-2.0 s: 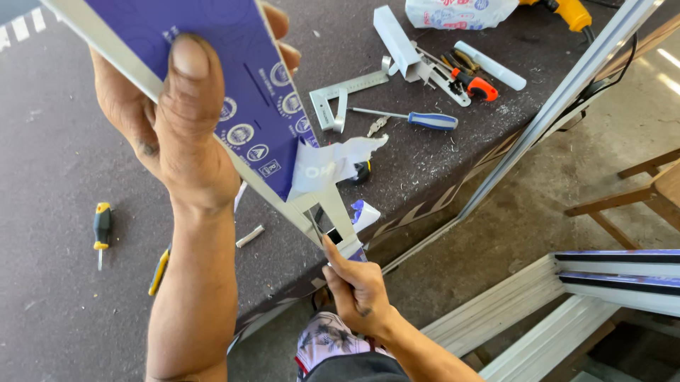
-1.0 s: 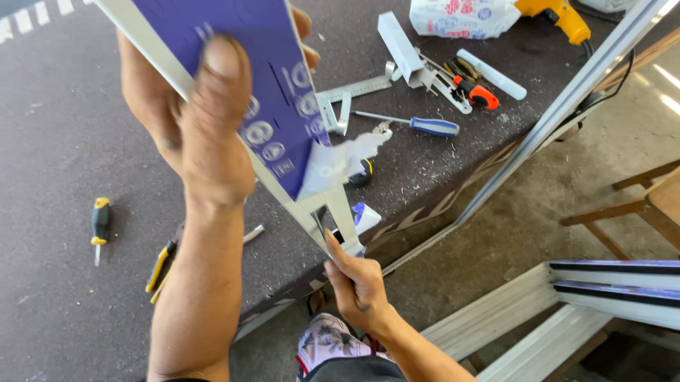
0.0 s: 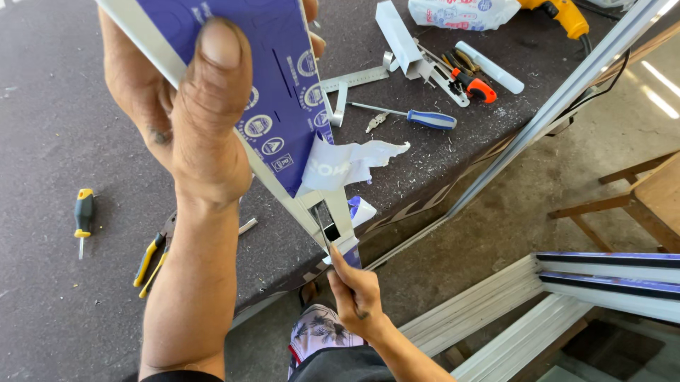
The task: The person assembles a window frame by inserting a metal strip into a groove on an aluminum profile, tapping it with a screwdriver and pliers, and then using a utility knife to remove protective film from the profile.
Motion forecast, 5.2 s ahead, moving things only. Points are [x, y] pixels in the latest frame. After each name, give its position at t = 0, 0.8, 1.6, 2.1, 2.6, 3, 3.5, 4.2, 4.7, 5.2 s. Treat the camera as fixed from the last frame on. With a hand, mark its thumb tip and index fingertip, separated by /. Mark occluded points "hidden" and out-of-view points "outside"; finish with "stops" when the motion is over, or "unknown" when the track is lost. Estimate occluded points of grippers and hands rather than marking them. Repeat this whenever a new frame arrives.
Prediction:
thin metal hand file: [326, 241] [325, 240] [338, 255] [333, 233] [341, 257] [332, 239] [327, 254] [331, 259] [322, 239] [328, 240]
left hand: [221, 56]/[215, 6] [218, 59]/[206, 6] [230, 60]/[215, 17] [249, 46]/[243, 38] [245, 43]/[242, 41] [243, 50]/[234, 24] [190, 76]/[180, 27] [185, 80]/[178, 39] [203, 68]/[219, 15] [220, 63]/[208, 3]

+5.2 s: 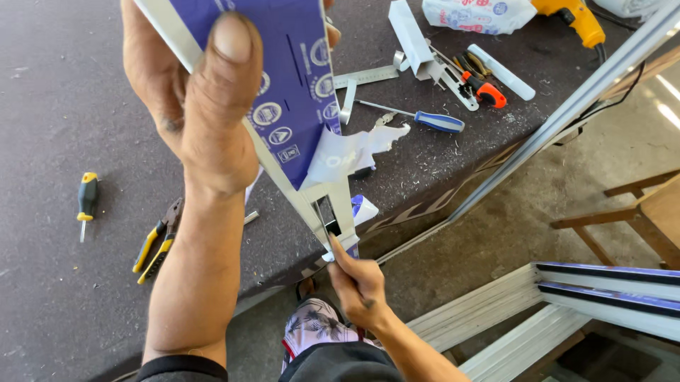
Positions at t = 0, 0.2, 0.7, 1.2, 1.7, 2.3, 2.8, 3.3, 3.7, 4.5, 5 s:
white aluminum profile with purple protective film: [305, 166] [304, 163] [302, 164] [300, 162] [303, 165] [309, 169] [313, 170] [319, 174] [305, 176] [296, 178] [297, 177]
thin metal hand file: [328, 236] [338, 254] [334, 224] [345, 251] [342, 239] [357, 267] [347, 259] [342, 253] [342, 262] [334, 266] [322, 246]
left hand: [232, 44]/outside [236, 47]/outside [261, 43]/[257, 15] [267, 56]/[259, 12] [279, 35]/[285, 36] [245, 94]/[252, 79] [291, 103]/[289, 76] [307, 117]/[287, 103] [243, 126]/[233, 81] [209, 135]/[279, 79] [219, 130]/[278, 79]
right hand: [341, 272]/[336, 241] [341, 265]/[335, 240] [343, 265]/[341, 236] [346, 268]/[341, 237] [350, 272]/[348, 248] [369, 291]/[361, 269] [356, 278]/[346, 258] [353, 279]/[345, 256] [349, 282]/[341, 263] [338, 283]/[332, 261] [335, 281]/[332, 260]

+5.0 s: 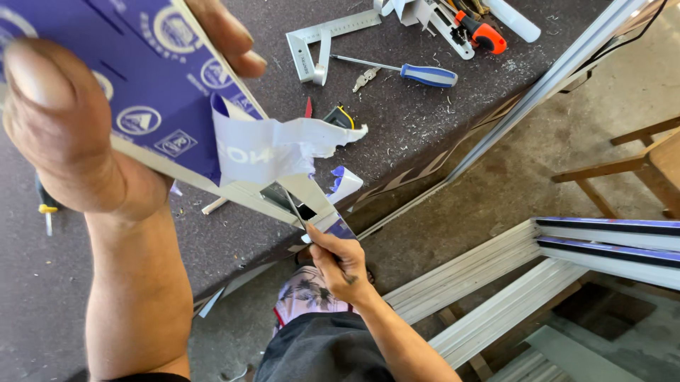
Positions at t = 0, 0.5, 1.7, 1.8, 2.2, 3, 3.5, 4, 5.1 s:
white aluminum profile with purple protective film: [221, 159] [224, 158] [238, 159] [239, 160] [243, 158] [243, 151] [229, 155] [218, 157] [239, 149]
thin metal hand file: [303, 222] [310, 230] [304, 217] [306, 220] [318, 233] [309, 220] [296, 214] [309, 234] [335, 244]
left hand: [59, 106]/[179, 24] [78, 103]/[188, 31] [148, 135]/[92, 85] [152, 134]/[99, 88] [165, 126]/[114, 82] [165, 104]/[156, 63] [148, 107]/[111, 55] [79, 99]/outside [104, 75]/[115, 18]
right hand: [319, 257]/[314, 236] [324, 260]/[319, 238] [323, 249]/[315, 226] [321, 249]/[314, 227] [324, 247]/[315, 227] [327, 250]/[318, 229] [319, 251]/[310, 229] [317, 250]/[309, 229] [344, 264]/[336, 246]

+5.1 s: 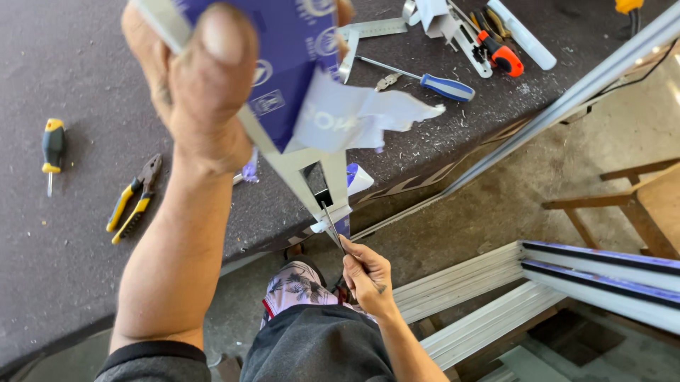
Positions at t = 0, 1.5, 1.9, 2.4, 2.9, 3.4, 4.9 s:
white aluminum profile with purple protective film: [291, 129] [295, 136] [314, 131] [307, 129] [315, 127] [302, 130] [273, 132]
thin metal hand file: [339, 239] [334, 233] [333, 225] [333, 224] [338, 221] [343, 222] [327, 228]
left hand: [192, 43]/outside [202, 54]/[193, 37] [259, 61]/[249, 51] [266, 41]/[261, 24] [312, 26]/[321, 27] [319, 25]/[329, 32] [223, 83]/[228, 62]
right hand: [345, 259]/[340, 241] [339, 250]/[331, 231] [343, 247]/[334, 229] [340, 240]/[331, 228] [346, 242]/[339, 225] [352, 239]/[345, 225] [333, 243]/[327, 223]

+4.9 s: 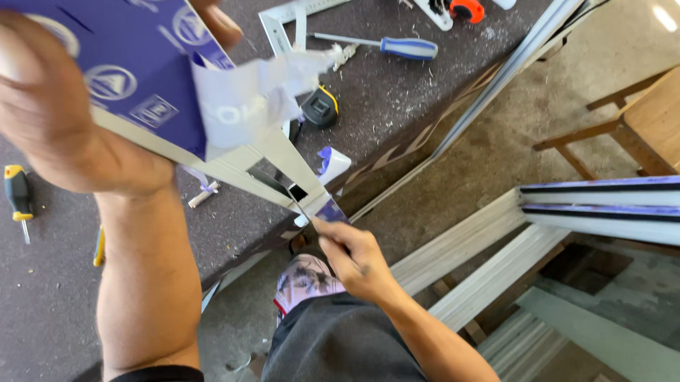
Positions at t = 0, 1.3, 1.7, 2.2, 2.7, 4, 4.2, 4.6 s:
white aluminum profile with purple protective film: [207, 133] [261, 117] [238, 123] [199, 135] [201, 134] [215, 124] [218, 120] [223, 112]
thin metal hand file: [309, 219] [318, 213] [321, 221] [296, 212] [298, 210] [276, 191] [306, 210] [300, 193]
left hand: [128, 90]/[131, 65] [177, 46]/[162, 17] [189, 58]/[157, 35] outside [26, 86]/outside [83, 33]/outside [115, 63]/[156, 4] [154, 52]/outside
right hand: [319, 232]/[309, 213] [328, 229]/[317, 215] [325, 235]/[312, 215] [315, 241]/[305, 225] [316, 234]/[306, 220] [308, 238]/[294, 214] [319, 230]/[301, 203] [318, 226]/[304, 198]

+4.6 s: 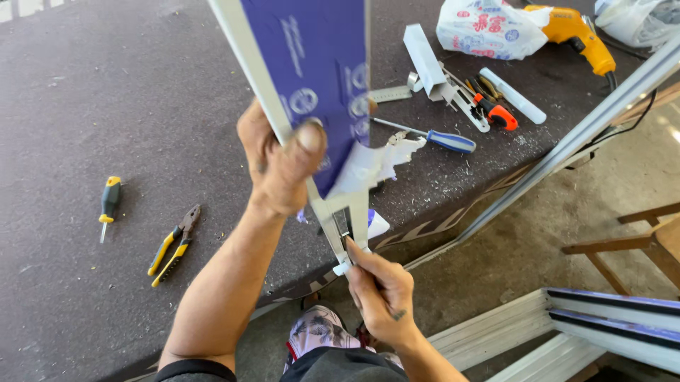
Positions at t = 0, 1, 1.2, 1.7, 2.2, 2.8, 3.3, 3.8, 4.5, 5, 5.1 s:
white aluminum profile with purple protective film: [331, 175] [334, 174] [336, 176] [339, 168] [341, 174] [316, 188] [313, 190] [298, 190] [303, 189] [320, 191] [324, 191]
thin metal hand file: [347, 245] [357, 264] [369, 263] [356, 263] [374, 272] [356, 272] [352, 262] [349, 265] [355, 278] [359, 272] [374, 277]
left hand: [313, 137]/[325, 89] [316, 126]/[334, 71] [316, 127]/[334, 76] [324, 100]/[322, 96] [333, 118]/[338, 107] [255, 150]/[317, 109] [249, 161]/[310, 103] [258, 179]/[295, 106] [299, 194]/[310, 129] [259, 168]/[304, 118] [251, 130]/[276, 106]
right hand: [357, 278]/[351, 250] [368, 288]/[359, 267] [380, 294]/[373, 273] [362, 275]/[357, 255] [378, 293]/[373, 272] [366, 296]/[364, 281] [359, 284]/[357, 269] [358, 296]/[355, 283] [359, 289]/[354, 277] [371, 291]/[366, 282] [375, 284]/[372, 275]

